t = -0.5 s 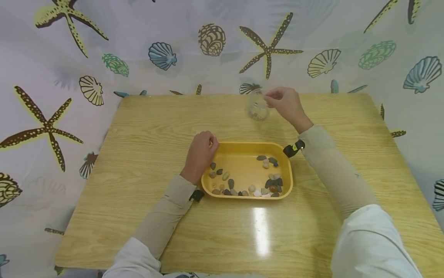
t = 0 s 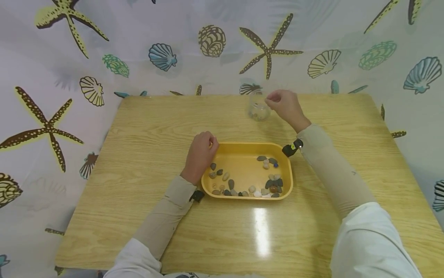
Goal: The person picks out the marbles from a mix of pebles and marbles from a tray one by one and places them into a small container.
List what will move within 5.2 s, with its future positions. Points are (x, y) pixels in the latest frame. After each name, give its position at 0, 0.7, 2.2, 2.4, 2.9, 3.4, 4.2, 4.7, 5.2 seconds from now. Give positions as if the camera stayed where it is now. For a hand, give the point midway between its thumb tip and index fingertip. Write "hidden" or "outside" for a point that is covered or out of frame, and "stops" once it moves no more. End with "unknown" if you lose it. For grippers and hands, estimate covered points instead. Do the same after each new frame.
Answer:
left hand: (216, 142) (216, 142) (216, 142) (216, 142) (216, 142) (216, 142) (219, 141) (243, 157) (262, 162)
right hand: (265, 102) (263, 105) (268, 125) (270, 134) (270, 142) (273, 141) stops

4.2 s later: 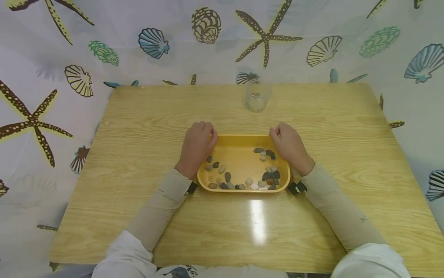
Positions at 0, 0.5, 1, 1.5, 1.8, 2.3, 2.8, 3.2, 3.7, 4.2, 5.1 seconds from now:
blue marble: (273, 158) (273, 158) (273, 158) (273, 158) (273, 158) (273, 158) (272, 158) (271, 157) (269, 157) (262, 154) (238, 119)
left hand: (215, 134) (240, 150) (259, 155) (268, 156) (270, 155) (273, 157) (273, 158) (274, 160) (270, 159) (261, 156) (239, 123)

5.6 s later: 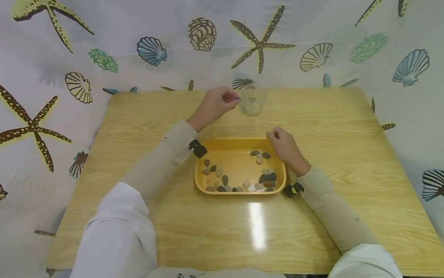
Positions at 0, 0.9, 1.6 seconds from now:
left hand: (240, 103) (249, 99) (250, 101)

